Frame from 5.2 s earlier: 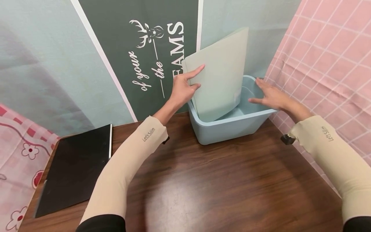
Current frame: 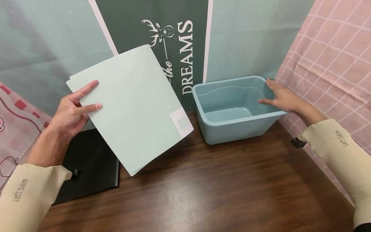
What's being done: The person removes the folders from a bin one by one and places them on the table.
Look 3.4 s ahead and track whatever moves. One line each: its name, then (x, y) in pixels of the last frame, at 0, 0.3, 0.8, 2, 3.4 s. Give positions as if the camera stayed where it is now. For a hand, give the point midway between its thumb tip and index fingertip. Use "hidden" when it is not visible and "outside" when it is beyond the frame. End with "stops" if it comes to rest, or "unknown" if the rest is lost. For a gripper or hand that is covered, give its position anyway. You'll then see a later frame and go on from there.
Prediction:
light green folder: (131, 108) (139, 119) (151, 134) (163, 147) (165, 148)
left hand: (99, 92) (112, 99) (128, 111) (146, 125) (146, 129)

